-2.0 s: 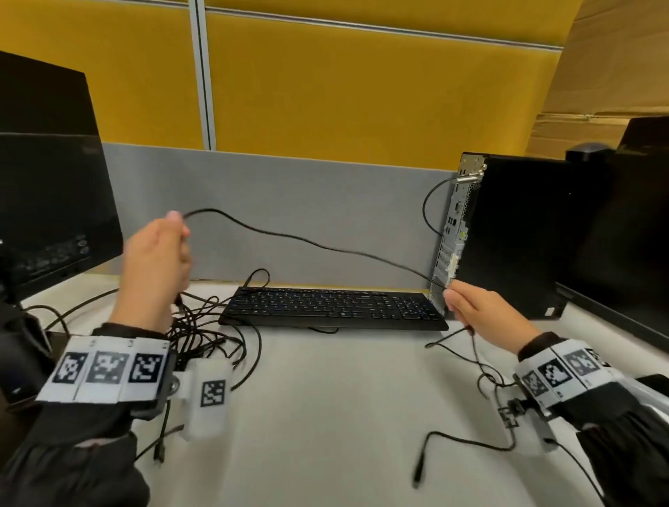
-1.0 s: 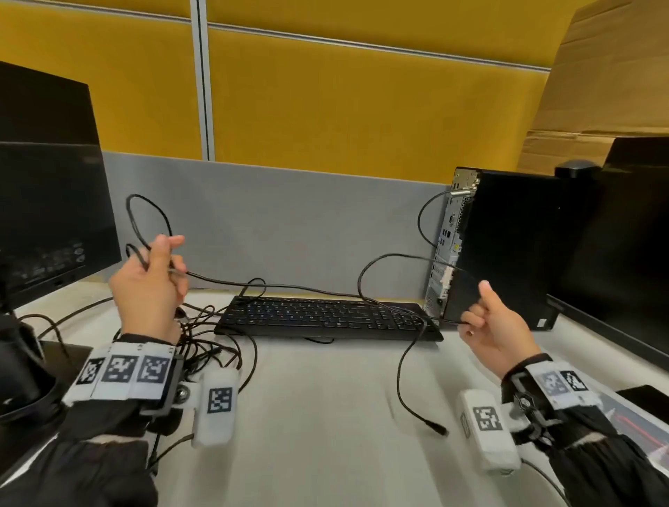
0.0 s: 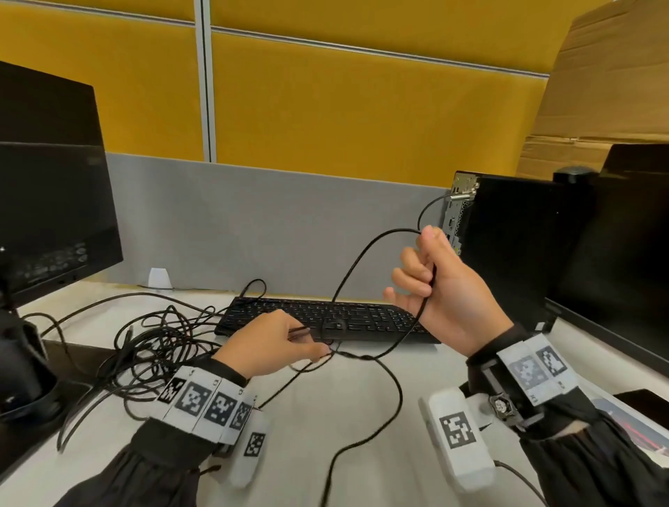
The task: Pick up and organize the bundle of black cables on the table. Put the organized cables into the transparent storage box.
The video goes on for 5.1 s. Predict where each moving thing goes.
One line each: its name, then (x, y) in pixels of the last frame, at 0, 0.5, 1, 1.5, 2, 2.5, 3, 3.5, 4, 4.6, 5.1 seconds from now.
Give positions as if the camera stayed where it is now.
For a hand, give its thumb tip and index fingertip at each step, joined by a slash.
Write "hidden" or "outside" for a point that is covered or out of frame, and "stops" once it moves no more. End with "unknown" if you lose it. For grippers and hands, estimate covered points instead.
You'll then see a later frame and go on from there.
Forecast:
black USB cable: (355, 353) (372, 357) (337, 308) (329, 292) (326, 285) (332, 264) (325, 309) (345, 291) (284, 266) (231, 235) (167, 196)
transparent plastic storage box: (601, 410) (601, 410) (601, 410) (601, 410) (601, 410) (601, 410) (601, 410) (601, 410) (601, 410) (535, 397) (371, 359)
left hand: (332, 348)/(318, 358) (374, 352)/(376, 341) (353, 330)/(347, 333) (325, 287)/(330, 289) (305, 279)/(307, 290) (314, 296)/(315, 305) (313, 302)/(290, 320) (273, 279)/(263, 297) (197, 241)/(192, 260) (185, 226)/(187, 248) (100, 193)/(113, 202)
right hand: (426, 229)/(428, 258) (442, 227)/(435, 256) (446, 248)/(447, 272) (343, 321)/(354, 338) (378, 306)/(387, 334) (418, 253)/(406, 264) (366, 291)/(380, 362) (432, 284)/(469, 310) (438, 340)/(457, 335) (485, 385)/(479, 376) (362, 376)/(357, 370)

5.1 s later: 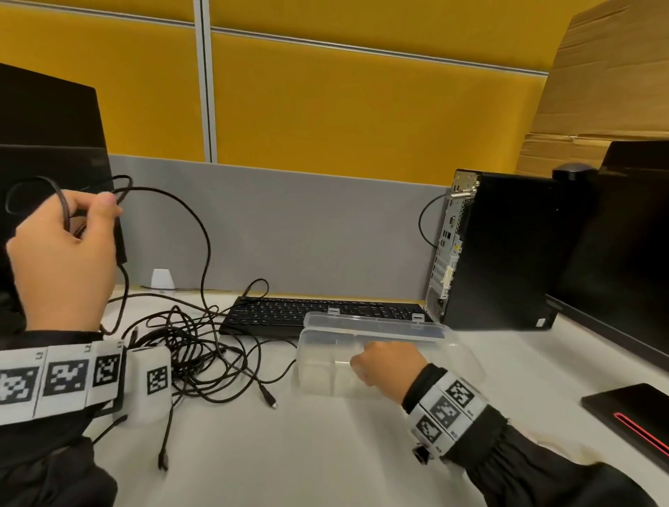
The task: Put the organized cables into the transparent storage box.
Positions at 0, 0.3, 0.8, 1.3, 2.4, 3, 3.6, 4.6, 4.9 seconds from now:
black USB cable: (172, 197) (198, 181) (189, 168) (303, 245) (419, 391) (318, 394) (275, 350) (286, 311) (329, 317)
left hand: (108, 194)/(120, 203) (180, 181)/(191, 192) (175, 187)/(190, 204) (294, 250)/(292, 270) (323, 269)/(329, 288) (311, 255)/(316, 272) (255, 206)/(279, 185) (288, 250)/(304, 245) (342, 287)/(354, 328)
right hand: (365, 372)/(360, 367) (270, 329)/(286, 258) (323, 178)/(316, 209) (485, 315)/(494, 345) (457, 289)/(455, 245) (343, 312)/(340, 279) (286, 378)/(277, 393) (305, 363)/(293, 375) (348, 268)/(340, 282)

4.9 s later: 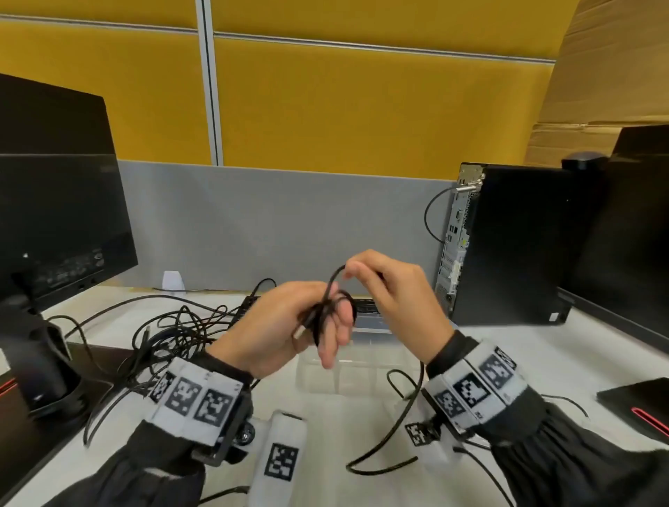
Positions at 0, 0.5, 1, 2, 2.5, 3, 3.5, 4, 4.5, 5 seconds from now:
black USB cable: (331, 313) (322, 306) (321, 307) (293, 264) (303, 257) (254, 239) (311, 305) (312, 287) (308, 278) (279, 259)
left hand: (343, 282)/(356, 323) (331, 272)/(344, 313) (335, 272)/(340, 315) (304, 260)/(325, 271) (290, 232)/(321, 243) (241, 211)/(270, 200) (318, 271)/(339, 315) (329, 274)/(332, 303) (305, 275)/(291, 307) (279, 253)/(273, 294)
right hand: (350, 264)/(343, 278) (350, 258)/(351, 280) (355, 263)/(355, 285) (319, 322)/(326, 344) (335, 312)/(344, 337) (331, 367)/(343, 381) (358, 233)/(367, 257) (324, 311)/(331, 336) (360, 360)/(357, 371) (322, 291)/(317, 301)

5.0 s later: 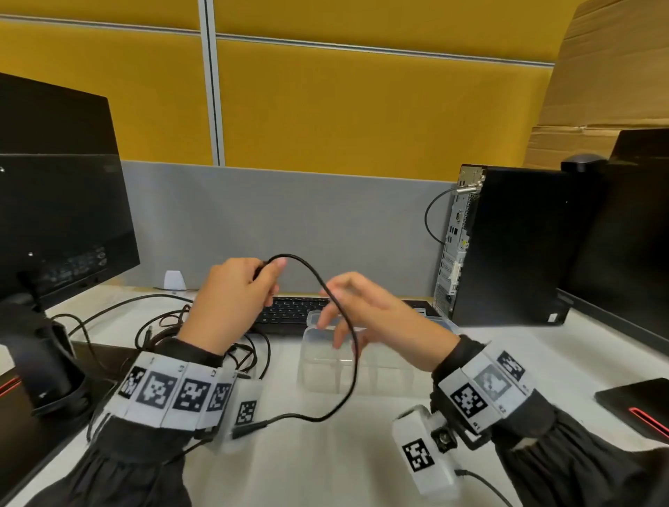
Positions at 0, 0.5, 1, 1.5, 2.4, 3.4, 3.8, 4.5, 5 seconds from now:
black USB cable: (282, 259) (337, 289) (323, 290) (326, 274) (330, 323) (344, 343) (346, 346) (364, 348) (360, 343)
left hand: (283, 253)/(276, 294) (350, 266)/(359, 293) (339, 267)/(340, 306) (315, 246)/(328, 265) (328, 295)/(324, 326) (324, 315)/(343, 331) (332, 313)/(353, 326) (357, 317)/(369, 337) (350, 313)/(365, 331)
right hand: (325, 291)/(320, 301) (355, 266)/(354, 292) (332, 288)/(336, 303) (343, 308)/(336, 329) (336, 319)/(328, 330) (379, 326)/(371, 337) (382, 317)/(373, 324) (372, 335)/(384, 331) (373, 322)/(371, 317)

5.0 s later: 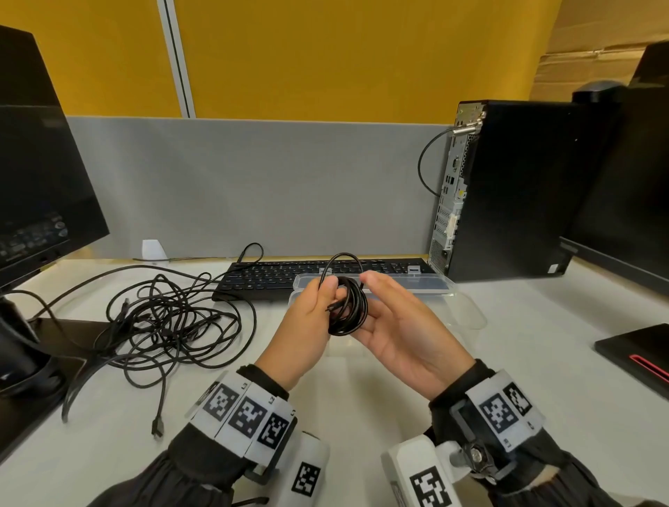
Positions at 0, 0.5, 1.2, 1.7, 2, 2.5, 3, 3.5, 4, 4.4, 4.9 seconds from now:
black USB cable: (345, 304) (351, 296) (325, 259) (331, 256) (339, 263) (324, 263) (320, 260) (317, 259) (324, 266) (322, 261) (318, 257)
left hand: (334, 272)/(351, 291) (338, 269)/(337, 294) (317, 230)/(325, 250) (316, 227)/(324, 256) (326, 238)/(339, 263) (310, 237)/(321, 261) (314, 236)/(313, 252) (309, 234)/(306, 251) (321, 244)/(310, 262) (322, 247)/(302, 261) (305, 233)/(312, 258)
right hand: (358, 281)/(356, 275) (340, 293)/(340, 272) (384, 258)/(377, 256) (350, 247)/(332, 244) (351, 244)/(333, 242) (335, 236)/(330, 252) (341, 256)/(317, 245) (336, 253)/(321, 249) (315, 284)/(317, 260) (318, 277)/(335, 294) (330, 266)/(325, 285)

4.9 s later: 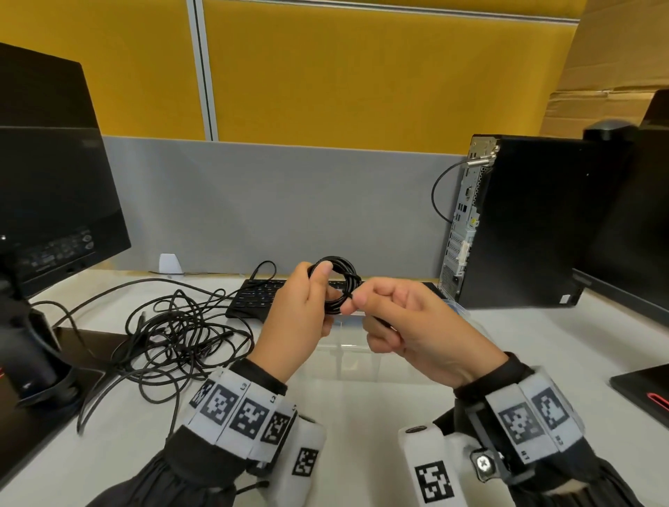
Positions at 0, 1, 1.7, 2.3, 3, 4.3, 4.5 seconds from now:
black USB cable: (338, 283) (339, 269) (360, 284) (347, 273) (317, 330) (323, 347) (324, 348)
left hand: (325, 259)/(331, 283) (332, 259)/(350, 264) (365, 290)/(363, 279) (329, 286)/(343, 280) (316, 334)/(319, 313) (287, 322)/(288, 310) (250, 306)/(253, 297)
right hand: (351, 293)/(345, 311) (369, 275)/(338, 262) (373, 283)/(370, 274) (349, 263)/(347, 263) (322, 324)/(325, 315) (330, 345)/(328, 335) (326, 344)/(333, 334)

